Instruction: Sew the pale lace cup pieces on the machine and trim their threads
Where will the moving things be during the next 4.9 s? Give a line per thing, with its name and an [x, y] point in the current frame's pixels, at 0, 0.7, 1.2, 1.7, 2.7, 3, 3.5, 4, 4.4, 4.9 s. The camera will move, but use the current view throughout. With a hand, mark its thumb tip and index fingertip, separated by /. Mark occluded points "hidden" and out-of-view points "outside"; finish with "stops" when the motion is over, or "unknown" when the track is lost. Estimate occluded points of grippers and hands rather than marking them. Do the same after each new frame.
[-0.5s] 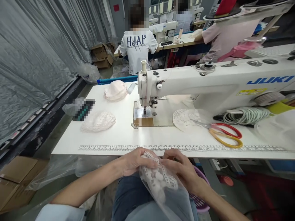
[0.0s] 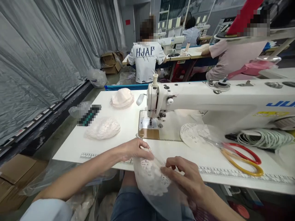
pale lace cup piece with mesh lining: [153, 179] [144, 132] [146, 131] [145, 129] [145, 119] [146, 117] [140, 142] [144, 158] [147, 185] [154, 218]
left hand: [157, 159]/[154, 158] [144, 119]/[145, 124] [146, 121]/[149, 127] [147, 117]/[145, 119] [152, 131]/[151, 131] [151, 127]/[149, 128] [158, 164]/[154, 156] [148, 148]/[145, 147] [147, 175]/[147, 178] [153, 212]/[155, 212]
right hand: [172, 170]/[164, 170] [153, 131]/[150, 134] [156, 129]/[151, 131] [160, 128]/[151, 124] [160, 128]/[154, 128] [156, 127]/[154, 126] [148, 139]/[151, 133] [152, 150]/[151, 149] [159, 190]/[163, 196] outside

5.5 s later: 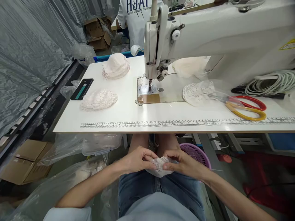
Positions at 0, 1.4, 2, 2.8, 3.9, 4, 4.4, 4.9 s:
pale lace cup piece with mesh lining: [159, 166] [156, 162] [155, 160] [153, 159] [154, 159] [154, 159] [154, 159] [154, 155]
left hand: [160, 169]/[162, 165] [156, 157]/[155, 160] [156, 156]/[157, 159] [157, 156]/[156, 158] [156, 158]/[156, 159] [156, 157]/[156, 159] [156, 157]/[156, 158] [155, 152]/[155, 156]
right hand: [162, 166]/[166, 167] [159, 156]/[160, 152] [159, 155]/[157, 152] [159, 154]/[160, 160] [159, 155]/[161, 162] [159, 155]/[161, 160] [158, 153]/[161, 156] [158, 155]/[156, 148]

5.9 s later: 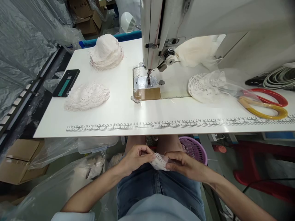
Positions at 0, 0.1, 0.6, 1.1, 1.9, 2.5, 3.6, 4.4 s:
pale lace cup piece with mesh lining: [159, 162] [160, 163] [159, 160] [158, 160] [147, 104] [147, 99] [147, 97] [143, 90]
left hand: [158, 156]/[155, 159] [157, 155]/[154, 159] [159, 154]/[156, 158] [158, 158]/[155, 158] [153, 89]/[150, 91] [151, 85]/[150, 86] [146, 81]/[148, 82] [143, 86]/[148, 84]
right hand: [165, 166]/[165, 169] [166, 166]/[166, 171] [157, 159]/[161, 162] [156, 157]/[164, 162] [167, 89]/[154, 91] [161, 92]/[156, 96] [161, 96]/[154, 99] [156, 96]/[148, 89]

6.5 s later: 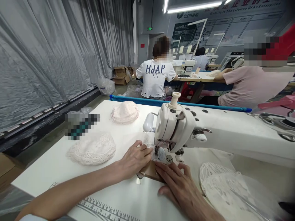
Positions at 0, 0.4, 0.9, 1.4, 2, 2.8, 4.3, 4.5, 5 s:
pale lace cup piece with mesh lining: [148, 142] [144, 144] [116, 190] outside outside [113, 205] [132, 160] [132, 160] [134, 146]
left hand: [149, 155]/[149, 160] [151, 166]/[151, 161] outside/[110, 204] outside outside [138, 181]/[133, 182] [156, 165]/[155, 162] [156, 163]/[155, 162] [157, 154]/[149, 157]
right hand: [158, 188]/[156, 169] [161, 179]/[157, 169] outside/[113, 205] outside outside [139, 207]/outside [170, 173]/[158, 171] [171, 173]/[158, 171] [169, 169]/[156, 163]

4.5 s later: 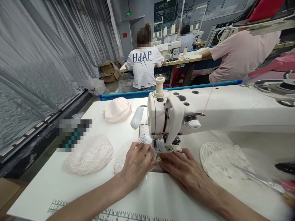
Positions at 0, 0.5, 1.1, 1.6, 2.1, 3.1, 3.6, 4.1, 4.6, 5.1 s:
pale lace cup piece with mesh lining: [130, 158] [131, 144] [134, 141] [134, 141] [135, 138] hidden hidden hidden [238, 188] [226, 170]
pale lace cup piece with mesh lining: [228, 169] [228, 169] [228, 169] [228, 169] [228, 169] [228, 169] [228, 169] [222, 156] hidden [160, 180]
scissors with red and yellow handles: [282, 190] [282, 190] [282, 190] [282, 190] [282, 190] outside outside stops
left hand: [155, 156]/[154, 155] [155, 146]/[148, 151] [151, 149]/[156, 153] [151, 150]/[155, 154] [149, 144]/[154, 148] unknown
right hand: [171, 164]/[158, 164] [169, 160]/[156, 156] [169, 162]/[157, 159] [165, 164]/[158, 164] [162, 163]/[156, 158] outside outside [232, 166]/[229, 171] unknown

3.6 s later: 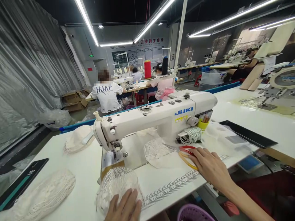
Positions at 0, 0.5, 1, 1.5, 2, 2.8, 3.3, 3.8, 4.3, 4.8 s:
pale lace cup piece with mesh lining: hidden hidden [157, 161] [154, 154] [161, 154] stops
pale lace cup piece with mesh lining: [158, 153] [153, 147] [162, 138] [120, 183] [113, 196] [118, 217] outside [123, 181] stops
right hand: [191, 154]/[191, 153] [151, 149]/[152, 153] [154, 139]/[151, 135] [140, 168]/[140, 161] [108, 197]/[104, 167] [116, 188]/[111, 188] [114, 190]/[123, 196] [123, 159]/[123, 161] [123, 156]/[120, 157] [120, 160]/[116, 161]

